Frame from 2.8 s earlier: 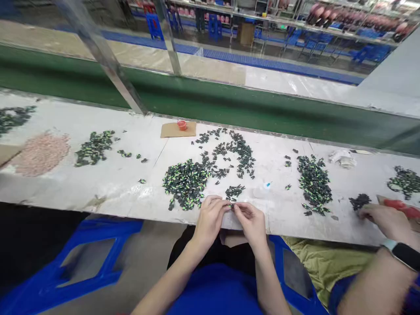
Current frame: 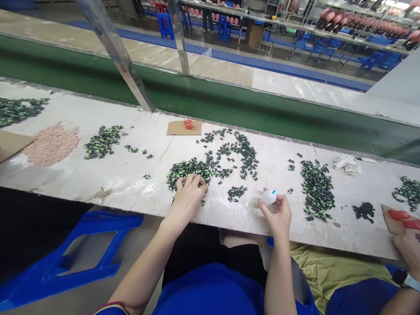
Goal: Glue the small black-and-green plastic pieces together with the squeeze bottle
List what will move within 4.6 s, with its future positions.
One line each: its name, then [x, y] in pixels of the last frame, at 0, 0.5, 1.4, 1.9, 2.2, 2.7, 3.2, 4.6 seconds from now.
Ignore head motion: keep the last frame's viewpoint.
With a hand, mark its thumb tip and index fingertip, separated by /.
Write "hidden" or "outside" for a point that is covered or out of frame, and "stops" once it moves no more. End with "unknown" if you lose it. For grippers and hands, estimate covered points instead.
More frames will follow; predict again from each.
translucent squeeze bottle with blue tip: [269, 197] [270, 206] [252, 209] [251, 208] [251, 208] [254, 209] [251, 208] [270, 191]
left hand: [201, 189]/[206, 196] [231, 208]/[231, 210] [226, 209]/[227, 211] [226, 208]/[227, 212] [226, 209]/[227, 212] [226, 208]/[227, 211] [226, 209]/[227, 211] [228, 200]/[231, 203]
right hand: [258, 200]/[268, 198] [278, 203]/[274, 202] [252, 205]/[250, 212] [251, 204]/[249, 212] [251, 205]/[249, 213] [254, 204]/[252, 214] [252, 204]/[250, 214] [237, 204]/[235, 203]

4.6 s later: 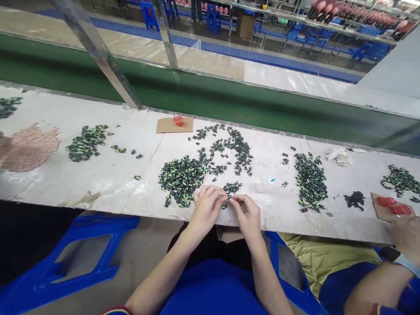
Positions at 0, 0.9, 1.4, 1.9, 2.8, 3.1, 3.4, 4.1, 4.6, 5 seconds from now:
small black-and-green plastic piece: [224, 206] [228, 208] [232, 210] [231, 211] [230, 208] [230, 210] [229, 212] [226, 211] [226, 213] [234, 219]
left hand: [223, 196]/[226, 199] [222, 204]/[229, 208] [226, 206]/[233, 208] [223, 207]/[232, 210] [220, 204]/[230, 205] [222, 205]/[230, 207] [221, 207]/[230, 210] [218, 209]/[226, 208] [219, 210]/[228, 212] [228, 217]/[237, 217]
right hand: [232, 200]/[230, 199] [232, 208]/[232, 211] [234, 212]/[237, 209] [231, 212]/[237, 206] [231, 209]/[234, 206] [230, 210]/[237, 208] [228, 212]/[236, 209] [227, 210]/[232, 202] [226, 214]/[235, 207] [232, 219]/[237, 214]

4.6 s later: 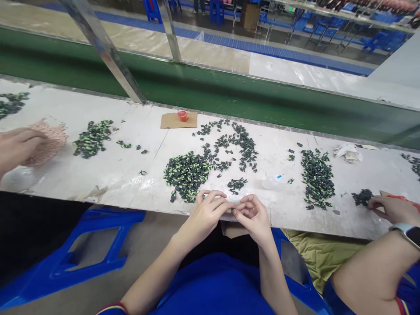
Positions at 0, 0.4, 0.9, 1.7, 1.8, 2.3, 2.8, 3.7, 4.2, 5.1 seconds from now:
translucent squeeze bottle with blue tip: [270, 182] [270, 182] [270, 182] [274, 197] [271, 198] [255, 198] [253, 197] [255, 198] [253, 197] [272, 185]
small black-and-green plastic piece: [232, 210] [240, 215] [295, 195] stops
left hand: [225, 206]/[234, 208] [234, 214]/[243, 213] [205, 178]/[207, 180] [229, 201]/[231, 202] [228, 201]/[232, 199] [227, 201]/[229, 190] [227, 201]/[229, 190] [227, 201]/[229, 192] [227, 201]/[228, 193] [215, 178]/[218, 180]
right hand: [232, 210]/[241, 204] [238, 215]/[243, 211] [286, 193]/[292, 189] [280, 196]/[274, 194] [279, 195]/[270, 194] [252, 194]/[254, 199] [251, 193]/[251, 197] [252, 193]/[253, 198] [251, 193]/[251, 198] [262, 185]/[281, 185]

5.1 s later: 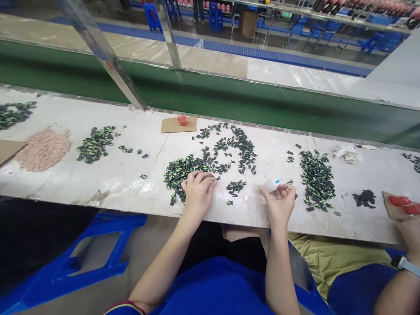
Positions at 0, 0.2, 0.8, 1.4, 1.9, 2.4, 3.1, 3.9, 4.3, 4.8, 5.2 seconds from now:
translucent squeeze bottle with blue tip: [270, 186] [269, 186] [269, 186] [269, 186] [269, 186] [269, 186] [269, 186] [273, 191] [270, 199] [254, 199] [252, 199]
small black-and-green plastic piece: [230, 202] [230, 202] [229, 203] [232, 204] [234, 206] [235, 207] [259, 209] hidden hidden hidden hidden
left hand: [214, 181]/[217, 183] [216, 178]/[219, 181] [228, 201]/[232, 198] [226, 201]/[233, 203] [228, 202]/[236, 204] [229, 203]/[238, 203] [229, 203]/[235, 194] [214, 181]/[217, 185] [224, 202]/[224, 203] [223, 199]/[227, 198] [224, 200]/[227, 199]
right hand: [261, 187]/[280, 187] [262, 195]/[286, 190] [240, 199]/[239, 198] [236, 204]/[235, 203] [237, 207]/[236, 207] [236, 208]/[240, 200] [261, 211]/[260, 209] [262, 193]/[273, 193] [267, 197]/[268, 196] [252, 194]/[253, 201] [250, 194]/[251, 200]

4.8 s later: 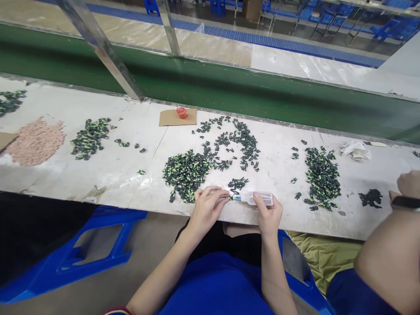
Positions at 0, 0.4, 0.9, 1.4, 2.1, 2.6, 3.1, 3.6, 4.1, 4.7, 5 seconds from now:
translucent squeeze bottle with blue tip: [257, 199] [255, 198] [254, 198] [256, 199] [273, 199] [271, 183] stops
tiny black plastic piece: hidden hidden hidden hidden hidden hidden [233, 191] [233, 193] [233, 195] [232, 200] [234, 202]
left hand: [225, 198]/[229, 196] [225, 198]/[228, 197] [225, 198]/[228, 197] [225, 198]/[228, 197] [226, 199]/[228, 198] [226, 197]/[229, 198] [218, 195]/[223, 196] [218, 197]/[222, 196] [223, 198]/[228, 197] [223, 200]/[231, 202] [225, 198]/[235, 202]
right hand: [255, 193]/[256, 200] [253, 193]/[253, 199] [253, 192]/[253, 199] [254, 193]/[255, 200] [271, 193]/[271, 197] [262, 185]/[281, 180] [239, 193]/[232, 191] [236, 194]/[232, 196] [236, 196]/[234, 195] [234, 202]/[233, 204] [235, 206]/[236, 208]

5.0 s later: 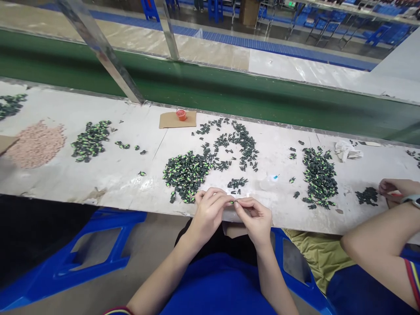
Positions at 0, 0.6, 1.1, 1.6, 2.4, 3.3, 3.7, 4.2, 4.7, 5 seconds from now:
translucent squeeze bottle with blue tip: [269, 182] [269, 182] [269, 182] [269, 184] [258, 199] [254, 197] [254, 197] [254, 198] [273, 186] [272, 187]
small black-and-green plastic piece: [233, 202] [235, 206] [287, 197] [299, 195] stops
left hand: [225, 198]/[235, 202] [225, 203]/[236, 207] [210, 188]/[218, 185] [211, 184]/[215, 182] [227, 201]/[230, 199] [228, 200]/[229, 199] [227, 199]/[229, 200] [228, 199]/[229, 201] [228, 192]/[232, 194] [231, 190]/[234, 194]
right hand: [235, 205]/[236, 207] [235, 209]/[237, 207] [288, 200]/[288, 198] [261, 188]/[271, 183] [257, 195]/[258, 200] [253, 193]/[253, 199] [255, 193]/[255, 200] [254, 192]/[255, 201] [264, 190]/[282, 188] [261, 190]/[288, 181]

